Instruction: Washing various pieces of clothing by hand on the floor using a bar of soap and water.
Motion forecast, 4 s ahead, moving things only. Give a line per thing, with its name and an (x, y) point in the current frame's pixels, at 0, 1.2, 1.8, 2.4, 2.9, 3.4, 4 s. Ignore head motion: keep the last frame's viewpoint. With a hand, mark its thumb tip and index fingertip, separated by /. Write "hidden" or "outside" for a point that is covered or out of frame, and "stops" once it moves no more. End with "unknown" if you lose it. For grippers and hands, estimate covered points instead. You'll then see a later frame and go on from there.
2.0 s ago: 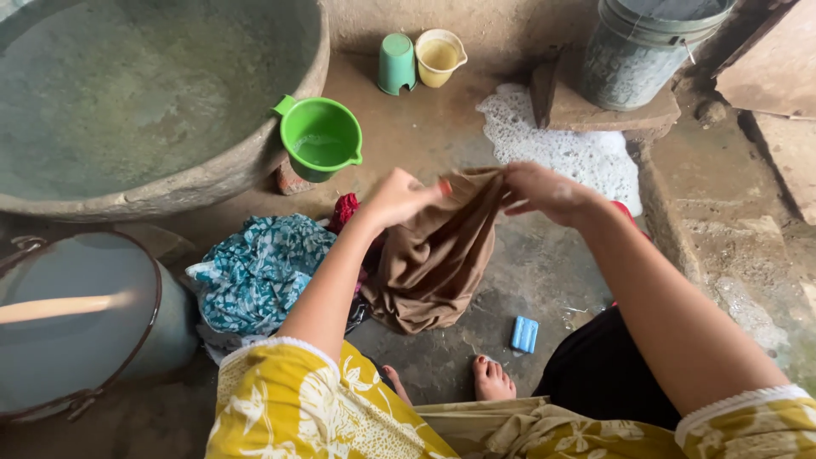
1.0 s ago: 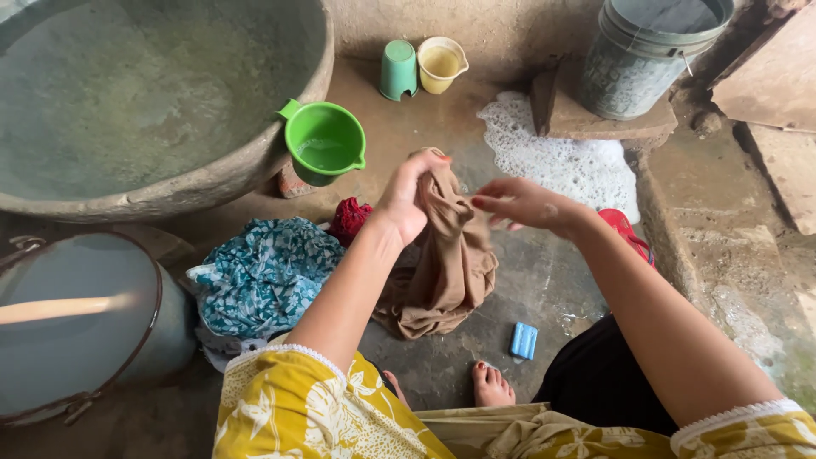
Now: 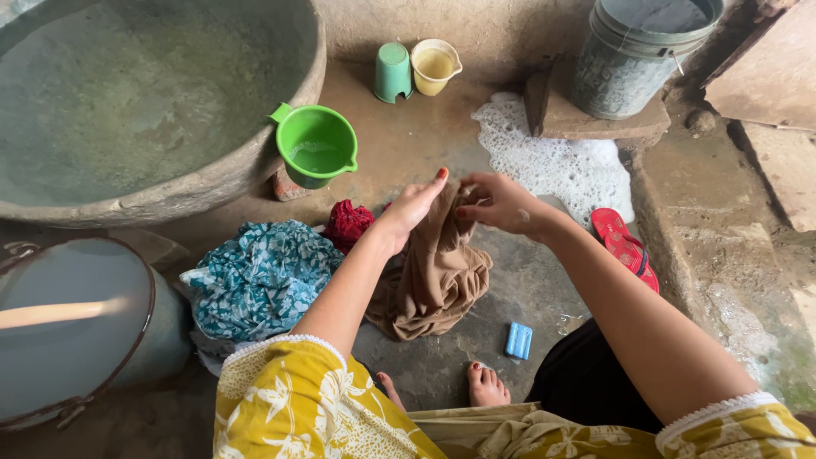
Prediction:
brown T-shirt: (436, 270) (465, 241) (468, 263) (473, 106) (473, 248) (484, 238) (453, 261)
left hand: (442, 174)/(439, 194) (439, 244)/(423, 193) (449, 188)/(456, 162) (379, 67)/(385, 49) (385, 281)/(381, 268) (431, 255)/(435, 250) (386, 336)/(393, 329)
right hand: (461, 213)/(458, 183) (498, 186)/(484, 172) (496, 244)/(517, 194) (542, 123)/(538, 101) (522, 285)/(503, 255) (530, 264)/(527, 262) (499, 328)/(494, 320)

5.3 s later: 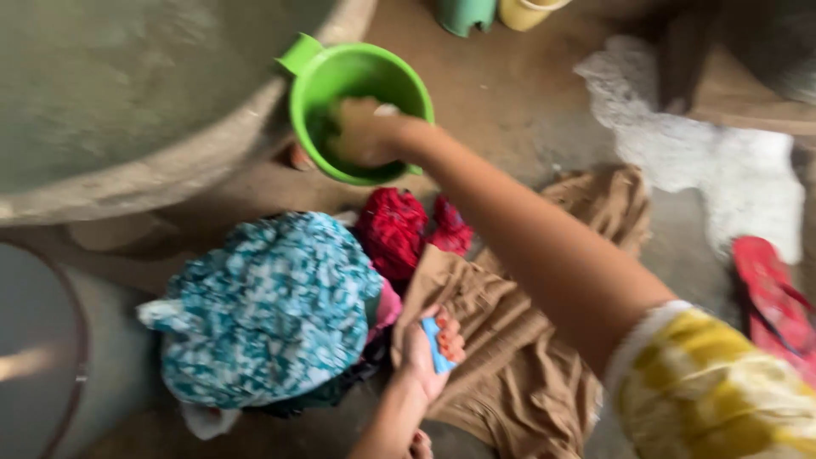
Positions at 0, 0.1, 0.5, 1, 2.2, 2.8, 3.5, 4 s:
blue soap bar: (437, 344) (437, 340) hidden hidden hidden hidden hidden (541, 225)
left hand: (435, 303)/(436, 324) (431, 297)/(435, 316) (446, 256)/(477, 238) (515, 336)/(504, 293) (484, 347)/(470, 305) (484, 347)/(479, 306) (469, 345)/(472, 336) (471, 346)/(475, 335)
right hand: (341, 130)/(347, 119) (325, 128)/(336, 134) (464, 281)/(444, 252) (529, 303)/(528, 277) (487, 341)/(495, 323) (503, 336)/(495, 320) (543, 239)/(546, 231) (529, 228)/(549, 212)

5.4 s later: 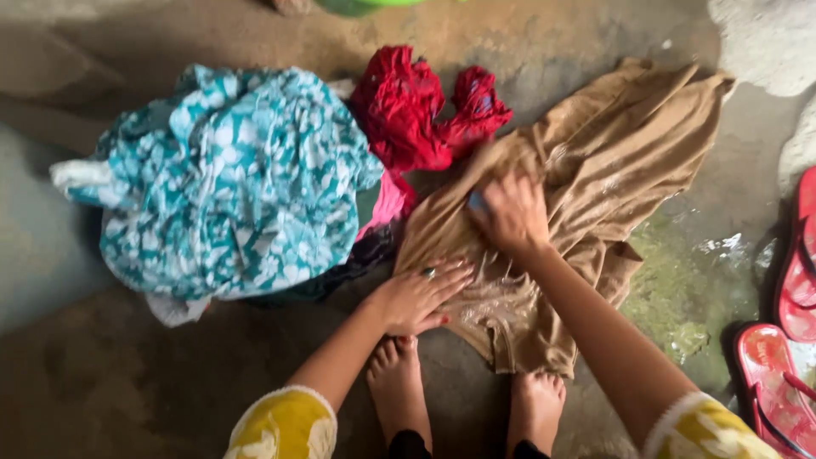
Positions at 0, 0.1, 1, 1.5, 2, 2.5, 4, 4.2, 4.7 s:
brown T-shirt: (567, 198) (567, 198) (567, 198) (567, 198) (567, 198) (545, 218) (540, 217) (535, 218) (532, 217)
blue soap bar: (481, 201) hidden hidden hidden hidden (529, 273) (588, 281) (598, 282) (626, 285)
left hand: (451, 319)/(468, 275) (450, 320)/(464, 276) (429, 291)/(418, 235) (422, 291)/(418, 238) (433, 288)/(433, 246) (460, 266)/(448, 259) (474, 300)/(493, 294) (474, 300)/(494, 295) (484, 293)/(501, 250)
right hand: (474, 212)/(486, 207) (465, 192)/(479, 173) (438, 239)/(433, 227) (449, 252)/(447, 226) (477, 313)/(467, 296) (531, 284)/(538, 248) (571, 287)/(578, 266) (551, 312)/(557, 281) (636, 287)/(633, 271)

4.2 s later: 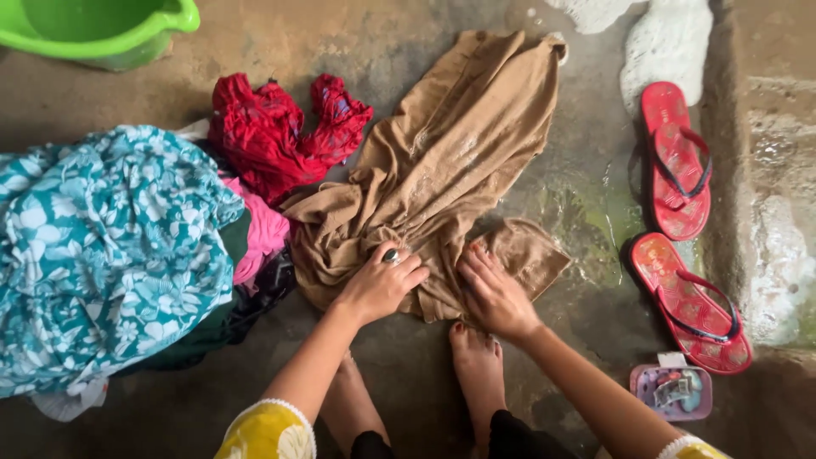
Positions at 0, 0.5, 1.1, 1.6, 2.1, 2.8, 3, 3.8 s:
brown T-shirt: (436, 191) (438, 191) (438, 191) (433, 185) (432, 187) (435, 193) (435, 192) (427, 220)
blue soap bar: (517, 236) (541, 233) (539, 247) (538, 259) hidden hidden hidden (427, 201)
left hand: (407, 279)/(424, 270) (414, 271)/(420, 228) (406, 284)/(416, 239) (399, 283)/(412, 267) (396, 292)/(401, 283) (423, 267)/(425, 245) (445, 263)/(436, 256) (424, 281)/(411, 248)
right hand: (482, 273)/(481, 243) (549, 233)/(543, 219) (450, 287)/(441, 266) (546, 245)/(542, 237) (484, 256)/(487, 245) (459, 264)/(459, 230) (480, 298)/(467, 271) (421, 204)/(415, 155)

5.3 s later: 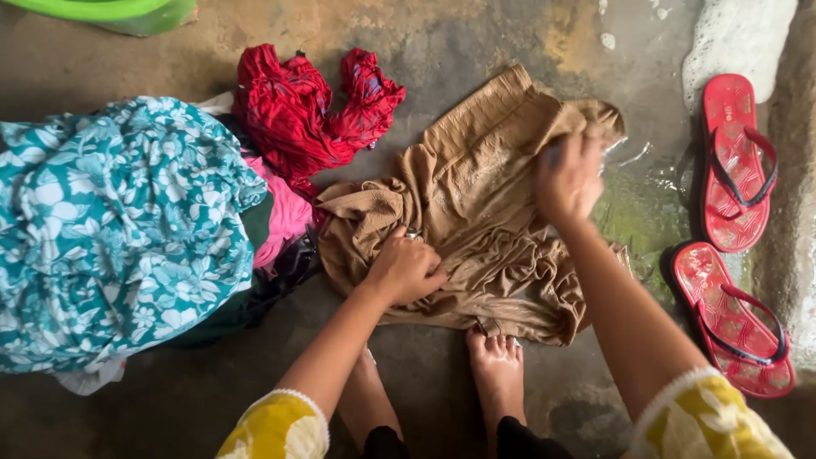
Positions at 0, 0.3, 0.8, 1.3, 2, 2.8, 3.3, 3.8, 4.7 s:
brown T-shirt: (472, 217) (471, 210) (465, 223) (467, 224) (476, 201) (488, 224) (496, 234) (516, 244) (510, 218)
blue soap bar: (556, 156) hidden hidden hidden hidden hidden (497, 310) (509, 233) (535, 303)
left hand: (445, 275)/(425, 275) (439, 289)/(420, 287) (436, 274)/(436, 242) (436, 276)/(433, 264) (431, 264)/(425, 256) (441, 263)/(425, 258) (452, 218)/(485, 204) (512, 218)/(521, 198) (494, 145)/(508, 105)
right hand: (533, 163)/(553, 147) (454, 256)/(459, 252) (472, 241)/(478, 225) (496, 151)/(500, 131) (453, 240)/(444, 222) (562, 170)/(572, 147) (497, 316)/(476, 301) (539, 251)/(548, 204) (558, 248)/(531, 252)

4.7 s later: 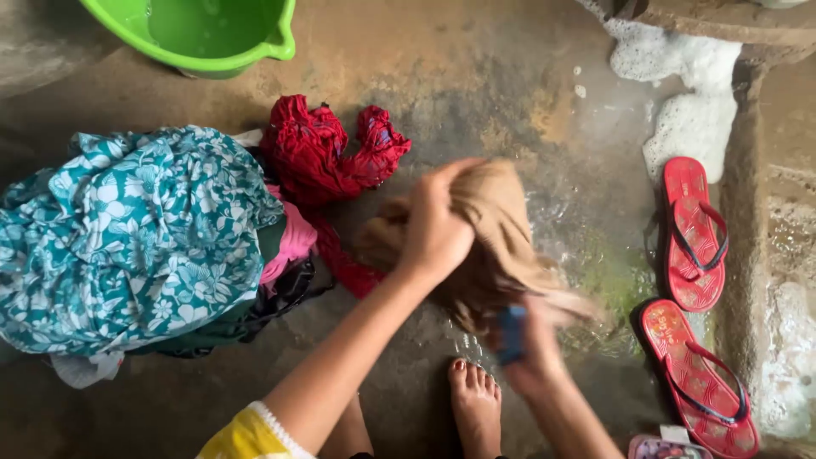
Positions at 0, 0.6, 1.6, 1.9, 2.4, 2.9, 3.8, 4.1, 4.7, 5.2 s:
brown T-shirt: (485, 242) (459, 170) (431, 185) (431, 185) (431, 185) (431, 185) (431, 185) (431, 185) (431, 185) (427, 238)
blue soap bar: (513, 331) (542, 283) (439, 235) (441, 218) (431, 225) (420, 232) (417, 250) (424, 217) (450, 215) (509, 265)
left hand: (475, 191)/(486, 160) (506, 277)/(485, 256) (428, 277)/(410, 229) (427, 278)/(410, 228) (403, 295)/(386, 245) (404, 294)/(391, 248) (397, 288)/(384, 241) (395, 290)/(384, 245) (416, 252)/(407, 206) (383, 320)/(357, 304)
right hand: (531, 282)/(509, 286) (540, 252)/(539, 240) (438, 246)/(440, 209) (448, 236)/(439, 200) (435, 300)/(418, 278) (408, 244)/(417, 201) (418, 285)/(409, 253) (422, 229)/(414, 201) (443, 211)/(449, 202) (472, 251)/(464, 221)

